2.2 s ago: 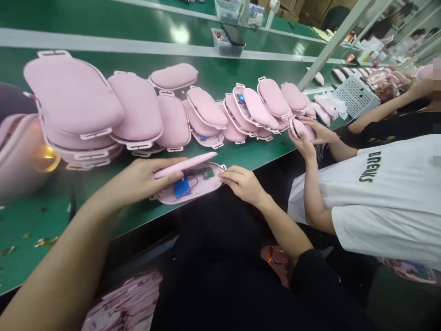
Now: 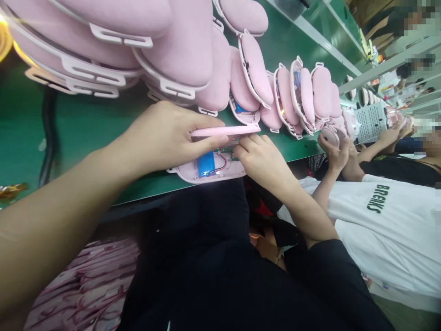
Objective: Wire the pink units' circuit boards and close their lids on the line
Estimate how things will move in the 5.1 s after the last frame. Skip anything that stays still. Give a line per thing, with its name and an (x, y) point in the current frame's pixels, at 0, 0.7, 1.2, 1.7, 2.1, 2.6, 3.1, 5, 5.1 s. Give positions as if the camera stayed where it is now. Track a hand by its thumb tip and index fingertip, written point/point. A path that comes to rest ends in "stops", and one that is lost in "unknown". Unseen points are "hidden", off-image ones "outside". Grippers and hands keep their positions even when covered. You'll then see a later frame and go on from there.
pink padded lid: (226, 131) (226, 129) (222, 122) (221, 122) (221, 123) (222, 123) (222, 124) hidden hidden
left hand: (225, 135)/(223, 136) (226, 132)/(220, 135) (224, 125)/(221, 114) (222, 124)/(220, 115) (220, 118)/(214, 121) (217, 121)/(216, 120) (218, 125)/(222, 128) unknown
right hand: (238, 152)/(234, 154) (236, 146)/(231, 152) (222, 155)/(233, 151) unknown

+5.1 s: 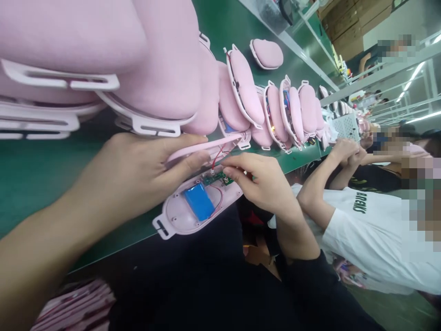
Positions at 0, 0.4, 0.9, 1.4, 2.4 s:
pink padded lid: hidden (210, 155) (219, 169) (221, 172) (200, 169)
pink base with circuit board and battery: (203, 199) (203, 201) (203, 209) (213, 211) (198, 194)
right hand: (219, 169)/(213, 168) (217, 174)/(217, 180) (236, 178)/(225, 184) (232, 172)/(226, 176) (230, 177)/(222, 182)

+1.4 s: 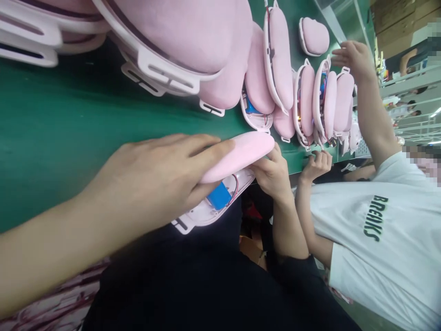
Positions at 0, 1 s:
pink padded lid: (238, 154) (215, 147)
pink base with circuit board and battery: (219, 197) (206, 175)
left hand: (216, 172)/(232, 146) (173, 147)/(188, 129)

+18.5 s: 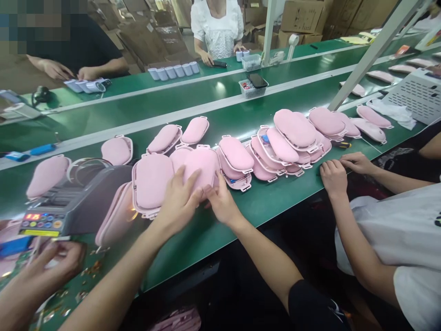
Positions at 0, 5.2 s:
pink base with circuit board and battery: (200, 178) (219, 226)
right hand: (201, 183)/(214, 169) (204, 230)/(206, 233)

